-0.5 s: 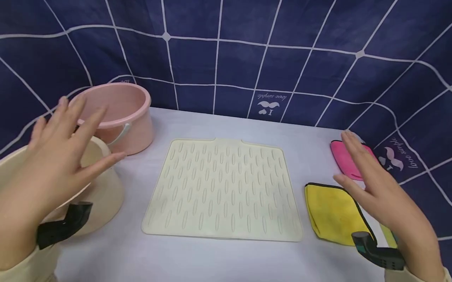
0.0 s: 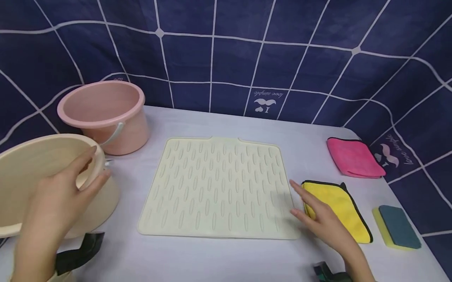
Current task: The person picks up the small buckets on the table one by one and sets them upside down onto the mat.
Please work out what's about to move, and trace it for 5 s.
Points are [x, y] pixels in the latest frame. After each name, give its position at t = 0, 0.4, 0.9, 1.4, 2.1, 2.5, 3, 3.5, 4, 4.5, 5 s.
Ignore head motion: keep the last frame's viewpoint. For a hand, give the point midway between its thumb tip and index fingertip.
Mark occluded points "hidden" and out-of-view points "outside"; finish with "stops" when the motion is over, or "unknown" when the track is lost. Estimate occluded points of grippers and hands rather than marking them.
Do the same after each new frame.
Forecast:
cream plastic bucket: [53, 182] [53, 182] [52, 181] [89, 170] [233, 186] [243, 203] [268, 211] [282, 185] [278, 186] [272, 163] [269, 158]
left hand: [95, 161] [103, 160] [94, 162] [87, 167] [177, 154] [190, 161] [213, 169] [256, 200] [232, 170] [244, 130] [246, 127]
right hand: [290, 198] [273, 211] [272, 212] [272, 212] [270, 200] [272, 197] [297, 184] [306, 165] [292, 162] [289, 137] [288, 139]

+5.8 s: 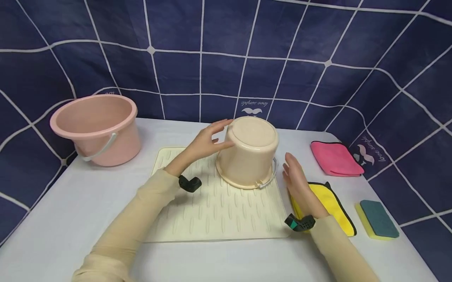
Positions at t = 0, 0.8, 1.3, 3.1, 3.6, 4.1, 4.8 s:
pink plastic bucket: [98, 130] [98, 130] [98, 130] [217, 173] [229, 172] [209, 171] [208, 162]
left hand: [228, 130] [121, 131] [113, 135] [153, 165] [207, 196] [176, 181] [164, 170]
right hand: [289, 153] [242, 218] [241, 219] unknown

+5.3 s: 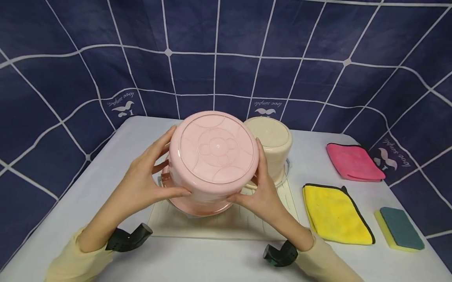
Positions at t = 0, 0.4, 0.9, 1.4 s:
pink plastic bucket: [210, 163] [204, 167] [196, 162] [194, 153]
left hand: [178, 163] [171, 150] [168, 142] [170, 139]
right hand: [240, 167] [238, 155] [218, 147] [211, 146]

